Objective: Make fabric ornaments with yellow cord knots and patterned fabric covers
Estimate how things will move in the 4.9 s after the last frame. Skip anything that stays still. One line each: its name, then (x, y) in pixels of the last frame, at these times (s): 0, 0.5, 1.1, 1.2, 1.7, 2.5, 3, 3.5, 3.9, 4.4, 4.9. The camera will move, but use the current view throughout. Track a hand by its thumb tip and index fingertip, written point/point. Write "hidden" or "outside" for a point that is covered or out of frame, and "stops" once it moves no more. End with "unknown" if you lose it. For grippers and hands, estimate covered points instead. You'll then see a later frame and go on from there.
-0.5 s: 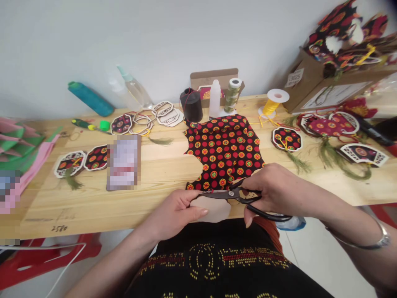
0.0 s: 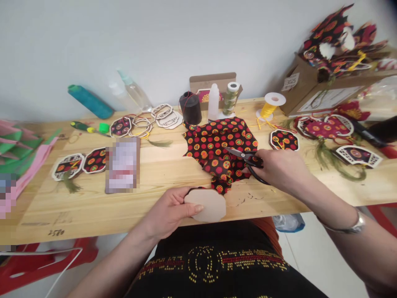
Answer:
pale octagonal wooden template: (205, 205) (204, 201) (203, 198) (204, 199) (207, 203) (208, 197) (210, 185) (206, 186) (205, 186) (201, 184) (195, 181)
left hand: (206, 208)/(211, 197) (203, 203)/(207, 191) (203, 201)/(208, 187) (204, 201)/(208, 187) (208, 205)/(215, 192) (205, 192)/(211, 177) (189, 173)/(203, 171) (209, 189)/(214, 175) (210, 187)/(213, 173) (205, 185)/(208, 171) (197, 183)/(199, 170)
right hand: (248, 166)/(259, 163) (233, 178)/(231, 164) (211, 193)/(219, 204) (212, 192)/(215, 201) (214, 197)/(219, 203) (215, 193)/(205, 193) (219, 182)/(211, 175) (216, 185)/(207, 175) (215, 185)/(207, 178) (238, 165)/(233, 155) (262, 163)/(252, 157)

